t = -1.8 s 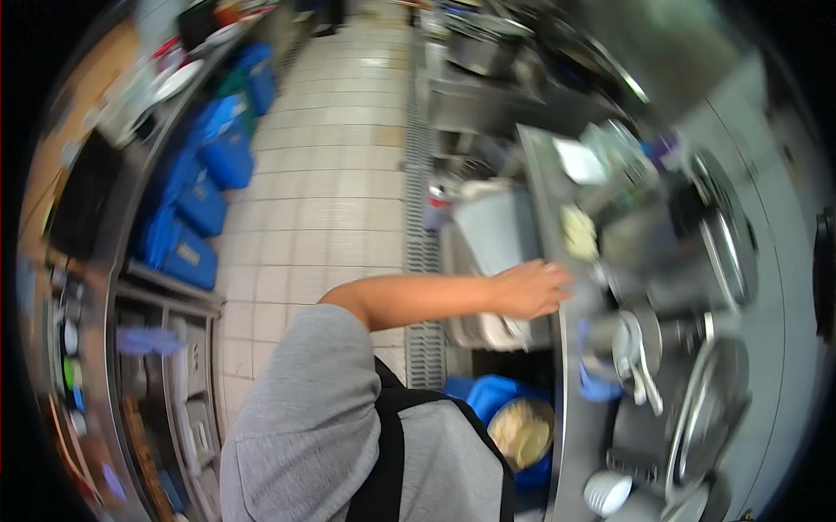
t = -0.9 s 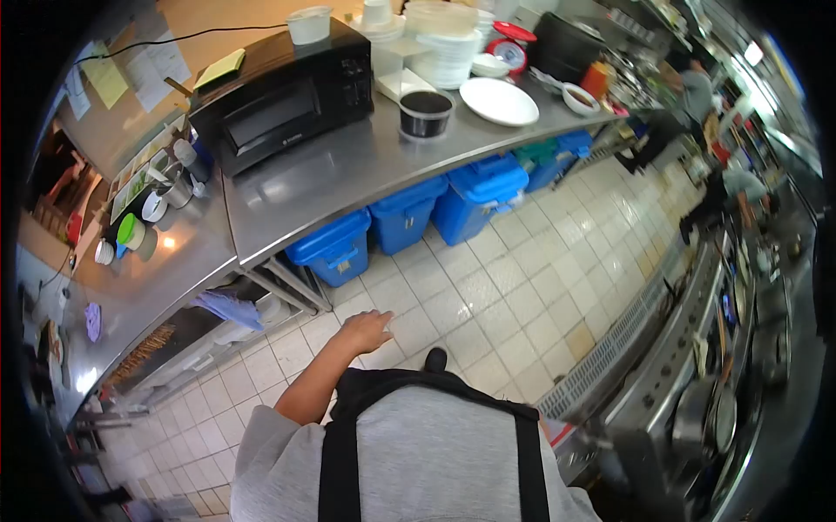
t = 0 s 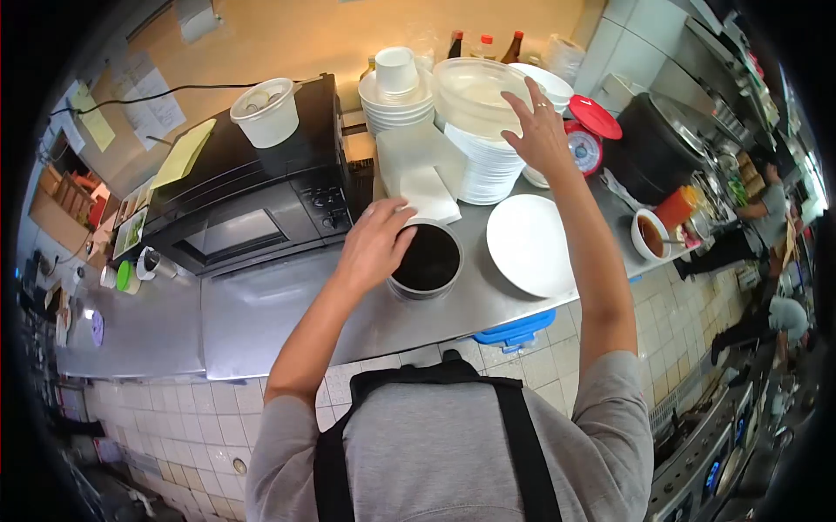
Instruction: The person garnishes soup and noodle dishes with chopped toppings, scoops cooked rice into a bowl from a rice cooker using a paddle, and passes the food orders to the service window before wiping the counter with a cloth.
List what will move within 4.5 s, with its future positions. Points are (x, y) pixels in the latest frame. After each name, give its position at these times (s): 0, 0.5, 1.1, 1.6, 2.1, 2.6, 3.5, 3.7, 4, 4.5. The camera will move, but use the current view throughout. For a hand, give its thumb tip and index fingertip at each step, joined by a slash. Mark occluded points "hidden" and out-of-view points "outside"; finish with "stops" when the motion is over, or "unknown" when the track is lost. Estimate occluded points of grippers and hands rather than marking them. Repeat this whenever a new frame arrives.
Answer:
translucent plastic cover: (482, 94) (534, 87) (564, 81) (484, 91) stops
white flat plate: hidden (498, 121) (490, 115) (339, 289) (319, 340) (326, 326) (375, 381) (333, 445) (285, 497) (187, 497)
white paper napkin: (428, 196) (428, 196) (428, 196) (428, 196) (416, 197) (417, 194) (377, 384) (332, 453) (284, 514) (187, 502)
left hand: (406, 238)/(406, 220) (466, 125)/(447, 115) (461, 102)/(445, 99) (306, 330)/(284, 307) (297, 386)/(276, 365) (295, 369)/(278, 344) (341, 409)/(326, 389) (307, 469)/(293, 451) (268, 517)/(256, 502) (187, 510)/(183, 500)
right hand: (511, 133)/(511, 101) (566, 115)/(573, 109) (592, 120)/(598, 113) (505, 159)/(503, 136) (427, 212)/(429, 207) (430, 192)/(432, 192) (397, 407)/(391, 396) (350, 473)/(339, 463) (286, 507)/(278, 502) (191, 500)/(178, 493)

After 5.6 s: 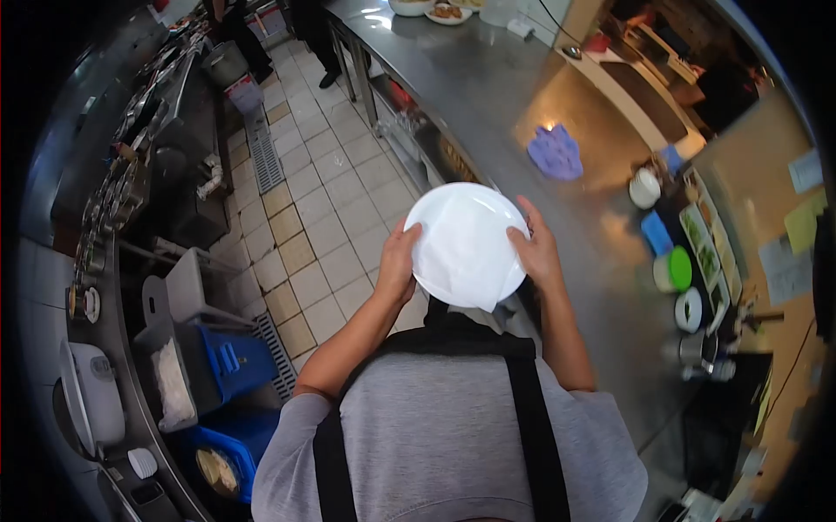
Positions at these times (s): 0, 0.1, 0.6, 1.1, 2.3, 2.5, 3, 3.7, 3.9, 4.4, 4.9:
white flat plate: (466, 244) (465, 198) (423, 80) (444, 49) (500, 92) (508, 110) (563, 185) (612, 261) (613, 245) (611, 229) (611, 229)
white paper napkin: (468, 252) (465, 200) (422, 75) (439, 40) (494, 77) (506, 95) (562, 171) (612, 249) (613, 231) (616, 183) hidden
white bowl of noodle soup: (410, 5) (410, 5) (410, 5) (410, 5) (405, 19) (417, 33) (470, 72) (544, 126) (545, 127) (545, 128) (612, 189)
left hand: (418, 227)/(424, 216) (420, 183)/(425, 176) (402, 76)/(393, 60) (419, 28)/(416, 24) (380, 22)/(383, 19) (388, 33)/(393, 29) (435, 64)/(446, 59) (514, 100)/(534, 101) (516, 100)/(539, 103) (519, 100)/(540, 104) (583, 153)/(604, 154)
right hand: (510, 230)/(520, 199) (506, 185)/(512, 157) (452, 78)/(454, 70) (465, 49)/(477, 46) (525, 91)/(532, 81) (535, 110)/(541, 99) (590, 190)/(600, 178) (631, 276)/(644, 287) (634, 261)/(647, 270) (572, 140)/(574, 160) (648, 206)/(642, 224)

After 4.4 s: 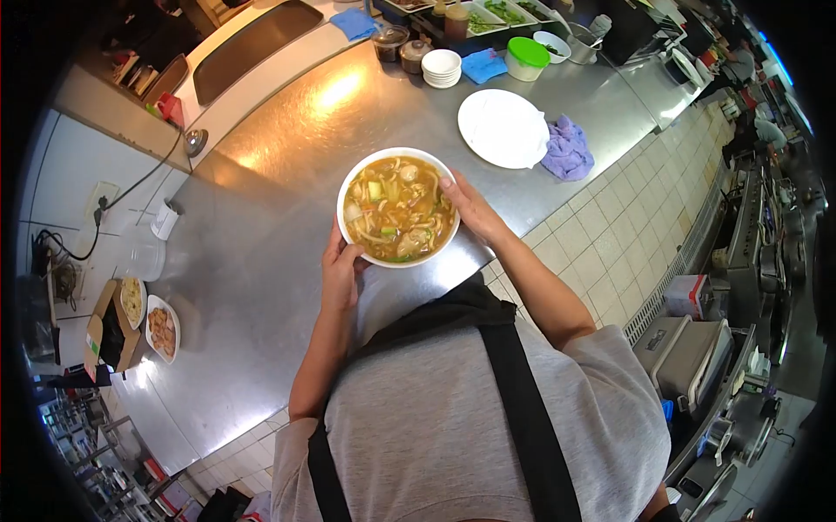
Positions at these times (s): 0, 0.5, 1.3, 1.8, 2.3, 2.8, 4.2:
white bowl of noodle soup: (398, 207) (497, 131) (505, 121) (523, 122) (524, 123) (525, 122) (512, 124)
purple cloth: (567, 147) (567, 147) (557, 149) (562, 94) (561, 98) (562, 102) (566, 112)
left hand: (361, 247)/(347, 210) (465, 165)/(444, 129) (450, 124)/(451, 124) (469, 111)/(465, 112) (486, 100)/(483, 96) (486, 102)/(482, 95) (474, 86)/(471, 80)
right hand: (446, 177)/(439, 170) (547, 103)/(528, 103) (592, 119)/(593, 120) (560, 79)/(555, 74) (510, 74)/(507, 75) (526, 78)/(528, 74) (544, 87)/(547, 83)

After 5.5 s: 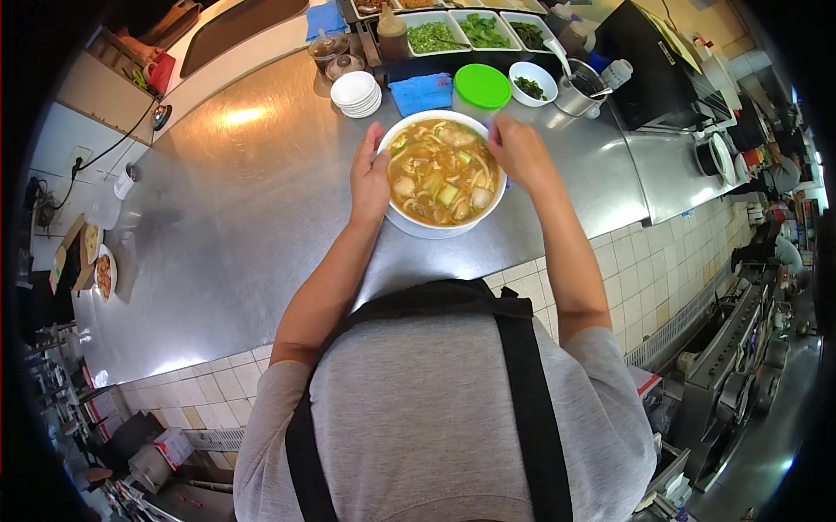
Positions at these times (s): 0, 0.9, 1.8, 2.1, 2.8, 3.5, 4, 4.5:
white flat plate: (431, 219) (431, 219) (434, 210) (394, 207) (373, 209) stops
white bowl of noodle soup: (440, 170) (441, 171) (436, 170) (393, 170) (358, 173) stops
purple cloth: (507, 180) (548, 249) (547, 181) (547, 181) (544, 199) (520, 162) (611, 180) (500, 261)
left hand: (384, 153)/(375, 125) (516, 269)/(519, 253) (349, 192)/(361, 190) (308, 186)/(320, 184) (239, 253)/(244, 244) (259, 288)/(259, 281) stops
right hand: (491, 138)/(498, 136) (588, 234)/(586, 223) (515, 156)/(499, 152) (479, 170)/(463, 163) (568, 173)/(561, 158) (495, 150)/(476, 135) (630, 160)/(620, 153) (513, 268)/(499, 266)

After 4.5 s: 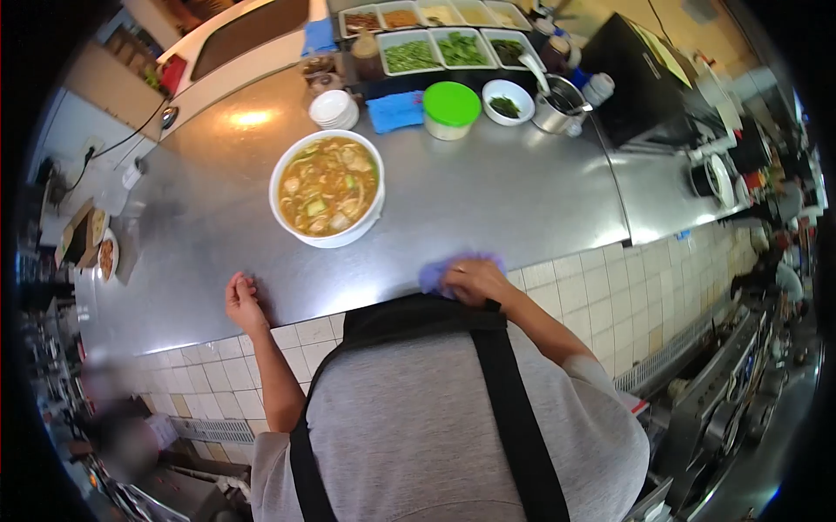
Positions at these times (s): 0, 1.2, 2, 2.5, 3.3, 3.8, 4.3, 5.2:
purple cloth: (457, 274) (506, 171) stops
small metal spoon: (427, 63) (417, 59) (419, 49) (329, 165) (422, 55) (416, 61) stops
right hand: (466, 282)/(450, 278) (426, 48)/(425, 49) (439, 45)/(429, 46) (360, 156)/(347, 154) (437, 45)/(438, 47) (374, 19)/(378, 20) (369, 8)/(371, 10) (379, 14)/(376, 14)

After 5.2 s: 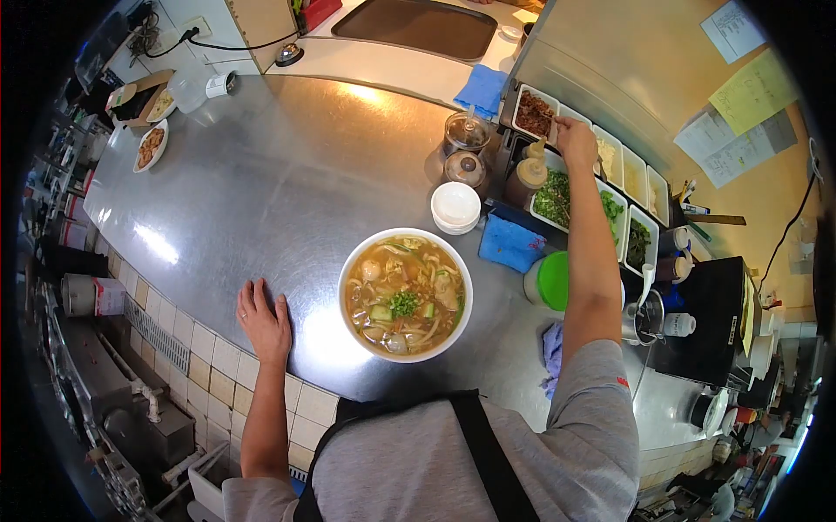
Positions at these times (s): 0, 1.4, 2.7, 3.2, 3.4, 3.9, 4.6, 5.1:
small metal spoon: (547, 119) (519, 146) (540, 138) hidden hidden hidden hidden hidden
left hand: (279, 298)/(259, 281) (280, 299)/(259, 284) (279, 298)/(258, 284) (277, 303)/(256, 288) (278, 305)/(256, 288) (276, 305)/(254, 289) (285, 394)/(272, 371) (277, 439)/(277, 437)
right hand: (561, 123)/(556, 119) (549, 171)/(539, 162) (511, 242)/(511, 239) (561, 219)/(560, 211) (512, 237)/(509, 232) (500, 230)/(504, 227) (318, 450)/(307, 437) (229, 356)/(229, 357)

